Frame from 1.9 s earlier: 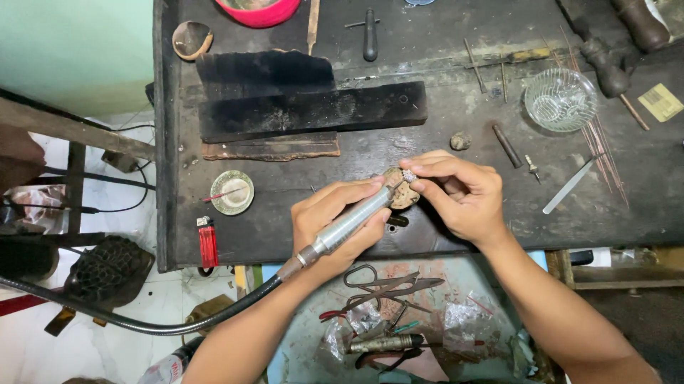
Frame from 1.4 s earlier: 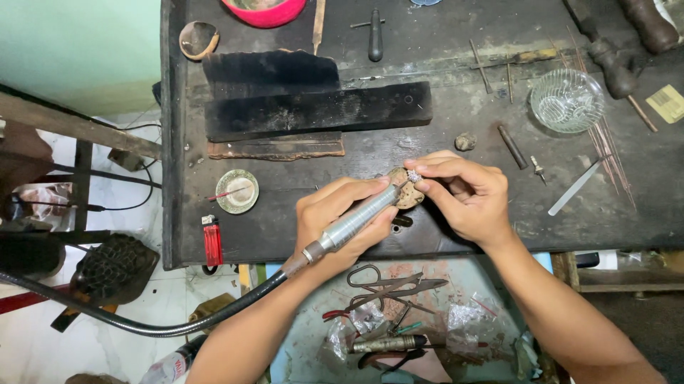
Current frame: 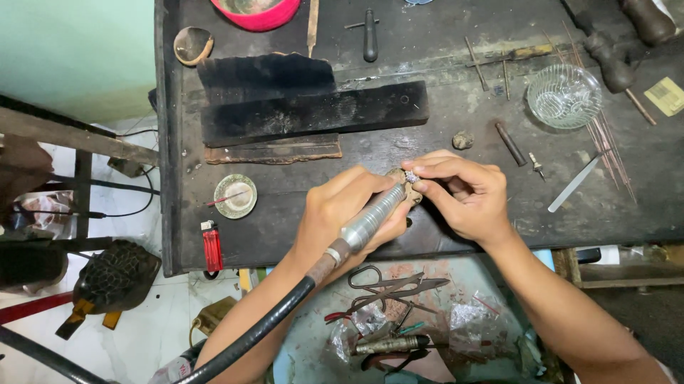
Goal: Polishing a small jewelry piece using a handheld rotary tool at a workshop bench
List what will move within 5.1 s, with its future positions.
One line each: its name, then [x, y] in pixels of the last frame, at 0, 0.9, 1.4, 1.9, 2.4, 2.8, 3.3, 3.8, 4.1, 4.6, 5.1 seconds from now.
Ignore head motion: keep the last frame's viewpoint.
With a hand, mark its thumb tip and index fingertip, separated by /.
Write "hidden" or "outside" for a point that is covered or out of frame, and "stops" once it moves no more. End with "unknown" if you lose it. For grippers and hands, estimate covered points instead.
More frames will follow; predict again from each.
silver rotary tool handpiece: [371, 219] [366, 214] [366, 223] [348, 197] [384, 240] [349, 207] [383, 233] [350, 206] [354, 199] [375, 238] [339, 186]
left hand: [396, 200]/[394, 191] [401, 196]/[391, 186] [402, 204]/[391, 193] [396, 187]/[387, 177] [409, 207]/[401, 200] [399, 194]/[384, 185] [410, 201]/[401, 196] [401, 192]/[389, 183] [400, 186]/[388, 181] [408, 208]/[397, 200] [388, 178]/[385, 174]

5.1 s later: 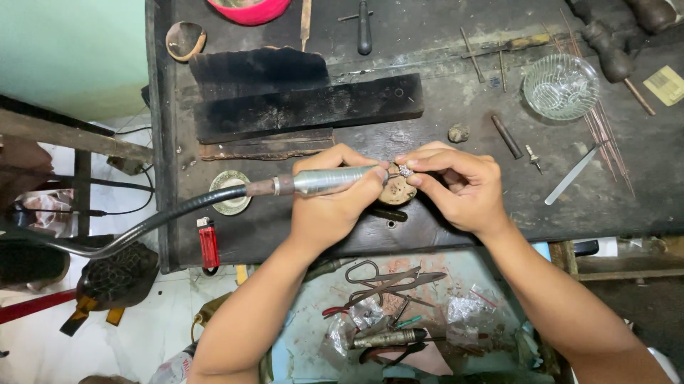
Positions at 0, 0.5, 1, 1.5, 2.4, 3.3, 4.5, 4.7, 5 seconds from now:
silver rotary tool handpiece: [331, 180] [375, 234] [330, 192] [355, 206] [354, 228] [350, 221] [351, 203] [368, 222] [354, 198]
left hand: [381, 171]/[377, 167] [403, 196]/[392, 195] [379, 176]/[371, 176] [398, 182]/[386, 182] [390, 205]/[378, 195] [393, 196]/[379, 188] [397, 184]/[379, 180] [396, 188]/[386, 189] [398, 182]/[380, 185]

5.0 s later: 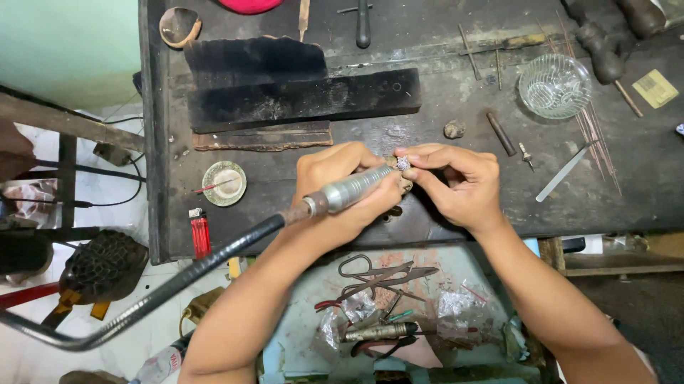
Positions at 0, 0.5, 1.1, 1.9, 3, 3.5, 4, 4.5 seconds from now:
silver rotary tool handpiece: [353, 190] [372, 221] [370, 184] [346, 175] [361, 174] [351, 219] [338, 211] [340, 207]
left hand: [397, 174]/[379, 177] [400, 189]/[391, 189] [411, 170]/[391, 176] [396, 169]/[378, 173] [404, 166]/[385, 178] [390, 197]/[380, 187] [377, 188]/[366, 179] [379, 189]/[370, 176]

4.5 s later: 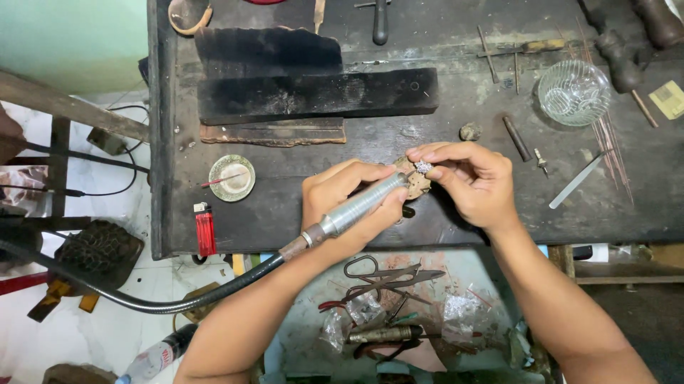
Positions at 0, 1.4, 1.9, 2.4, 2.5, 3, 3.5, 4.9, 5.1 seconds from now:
silver rotary tool handpiece: [359, 207] [395, 213] [374, 176] [390, 228] [373, 218] [397, 184] [382, 224] [368, 219] [348, 198]
left hand: [401, 190]/[392, 176] [423, 188]/[416, 179] [424, 172]/[404, 171] [421, 197]/[415, 190] [417, 194]/[406, 184] [441, 187]/[414, 173] [423, 194]/[411, 186] [414, 190]/[400, 182] [403, 176]/[390, 172]

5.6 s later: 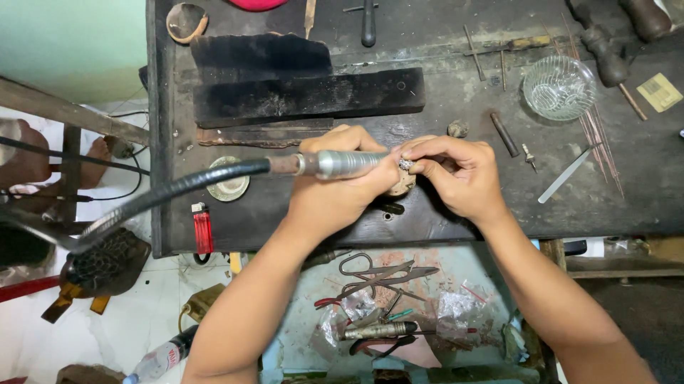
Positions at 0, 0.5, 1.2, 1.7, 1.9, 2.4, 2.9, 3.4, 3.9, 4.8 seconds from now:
silver rotary tool handpiece: [346, 164] [364, 222] [348, 216] [348, 218] [348, 215] [344, 207] [347, 202] [346, 202] [345, 204] [365, 218]
small sparkly silver jewelry piece: [406, 164] [405, 163] [407, 158] [416, 154] [413, 155] stops
left hand: [399, 158]/[383, 165] [397, 188]/[389, 183] [388, 192]/[370, 184] [387, 193]/[369, 186] [387, 192]/[369, 183] [384, 189]/[369, 176] [386, 187]/[372, 172] [386, 189]/[371, 174] [386, 187]/[371, 173] [399, 188]/[388, 181]
right hand: [404, 163]/[406, 159] [406, 162]/[407, 159] [403, 166]/[413, 160] [408, 166]/[420, 142] [407, 167]/[417, 149] [411, 168]/[419, 158] [412, 168]/[420, 153] [409, 168]/[416, 159] [410, 166]/[413, 158] [409, 163]/[415, 167]

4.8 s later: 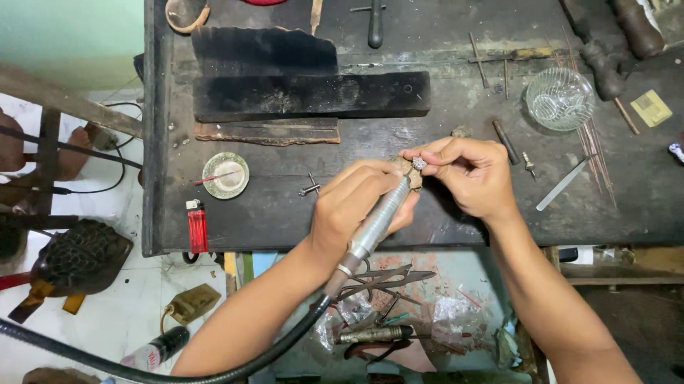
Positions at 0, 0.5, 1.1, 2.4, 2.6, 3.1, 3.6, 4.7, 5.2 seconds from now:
silver rotary tool handpiece: [377, 221] [358, 188] [357, 209] [348, 194] [350, 185] [392, 230] [355, 217] [356, 207] [357, 206]
left hand: [412, 191]/[402, 183] [411, 175]/[394, 164] [403, 184]/[390, 174] [404, 171]/[388, 167] [407, 166]/[389, 165] [414, 187]/[405, 188] [396, 193]/[382, 181] [398, 189]/[385, 176] [398, 187]/[384, 174]
right hand: [417, 166]/[423, 171] [417, 165]/[425, 170] [418, 164]/[425, 171] [417, 164]/[426, 170] [417, 166]/[427, 170] [419, 164]/[427, 170] [423, 167]/[430, 154] [418, 169]/[427, 156] [418, 171]/[424, 159]

